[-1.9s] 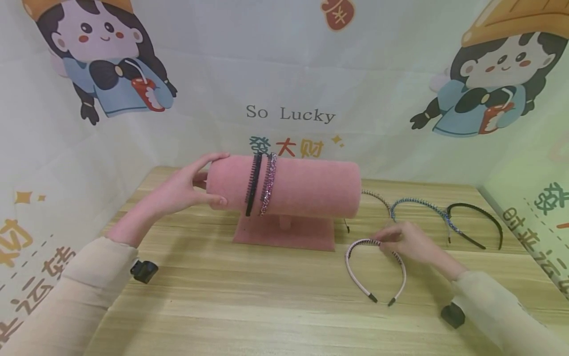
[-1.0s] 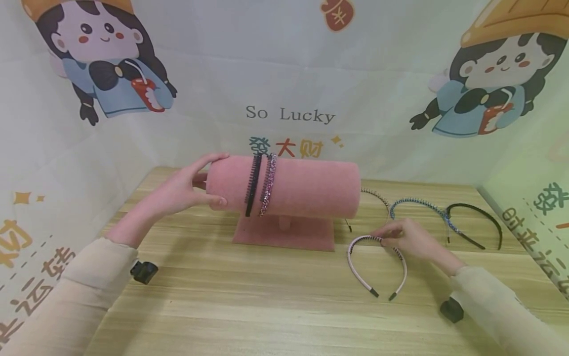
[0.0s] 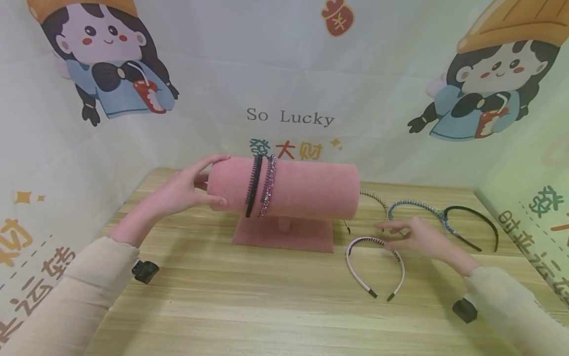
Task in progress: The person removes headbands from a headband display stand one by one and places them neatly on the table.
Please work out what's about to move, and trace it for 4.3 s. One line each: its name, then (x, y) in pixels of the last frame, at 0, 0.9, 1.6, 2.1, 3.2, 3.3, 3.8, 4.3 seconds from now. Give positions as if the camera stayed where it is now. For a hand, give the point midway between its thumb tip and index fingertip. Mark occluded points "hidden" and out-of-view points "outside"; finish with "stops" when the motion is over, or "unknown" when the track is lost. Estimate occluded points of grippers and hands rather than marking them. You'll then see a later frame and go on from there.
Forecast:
right hand: (366, 233) (366, 190) (332, 149) (293, 152) (266, 167) (266, 168) (262, 172) (259, 175)

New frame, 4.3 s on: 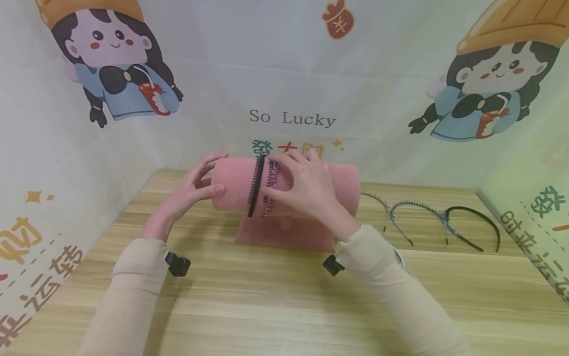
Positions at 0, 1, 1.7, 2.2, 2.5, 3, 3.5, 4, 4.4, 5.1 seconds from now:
purple rhinestone headband: (272, 179) (285, 181) (289, 177) (289, 175) (292, 176) (297, 174) (309, 171) (327, 171) (339, 172) (359, 172)
right hand: (261, 175) (273, 177) (278, 172) (276, 170) (281, 172) (286, 172) (296, 167) (311, 166) (322, 167) (340, 168)

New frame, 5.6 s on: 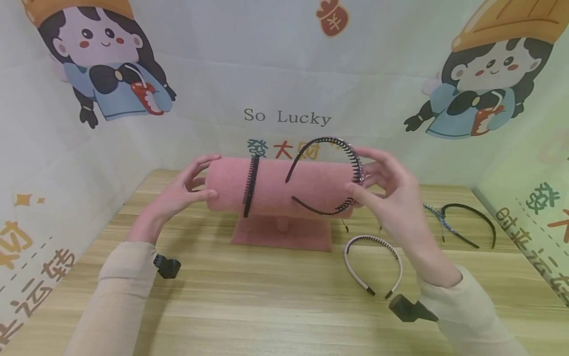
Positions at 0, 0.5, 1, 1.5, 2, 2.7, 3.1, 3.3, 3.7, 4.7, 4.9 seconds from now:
purple rhinestone headband: (360, 172) (368, 174) (372, 176) (375, 177) (381, 184) (405, 200) (421, 208) (427, 213) (436, 222) (436, 244) (435, 244)
right hand: (339, 169) (349, 172) (355, 178) (365, 182) (373, 185) (389, 197) (405, 205) (411, 209) (419, 218) (421, 239) (420, 241)

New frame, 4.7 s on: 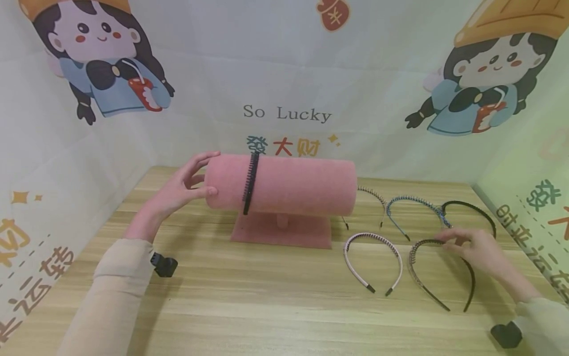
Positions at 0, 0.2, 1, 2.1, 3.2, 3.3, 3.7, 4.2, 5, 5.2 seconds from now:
purple rhinestone headband: (437, 241) (435, 242) (431, 243) (425, 236) stops
right hand: (421, 237) (420, 238) (416, 241) (410, 234) (411, 235) (411, 235) (414, 232) (416, 220) (393, 178) (385, 169)

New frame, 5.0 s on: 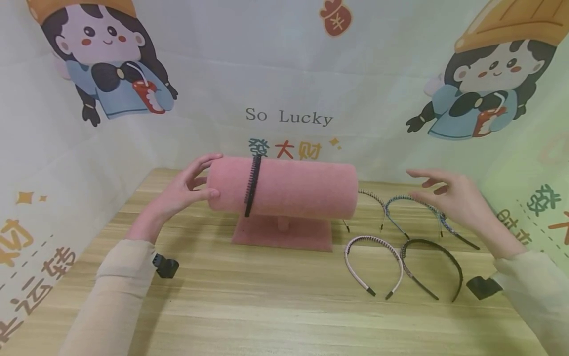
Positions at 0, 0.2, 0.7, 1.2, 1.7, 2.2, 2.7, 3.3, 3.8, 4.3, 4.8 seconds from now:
black toothed headband: (252, 184) (252, 184) (252, 184) (252, 184) (252, 184) (252, 184) (252, 184) (252, 184) (253, 182) (260, 180) (270, 179)
right hand: (393, 181) (386, 172) (350, 155) (318, 148) (290, 145) (268, 149) (255, 155) (246, 167) (245, 179) (250, 177) (258, 176)

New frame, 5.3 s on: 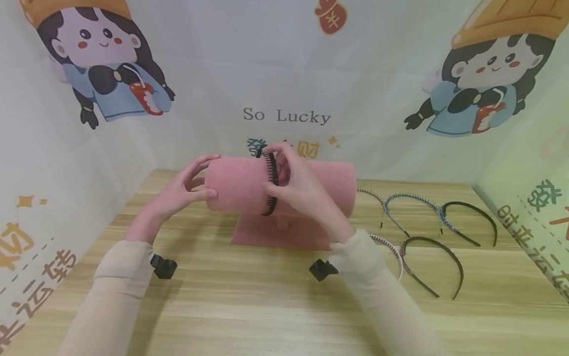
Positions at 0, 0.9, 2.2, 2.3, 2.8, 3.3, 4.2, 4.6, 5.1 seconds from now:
black toothed headband: (274, 178) (295, 179) (332, 178) (336, 178) (347, 177) (349, 177) (349, 174) (344, 174) (350, 185)
right hand: (260, 170) (283, 175) (315, 173) (318, 173) (326, 172) (328, 172) (336, 179) (340, 181) (346, 185)

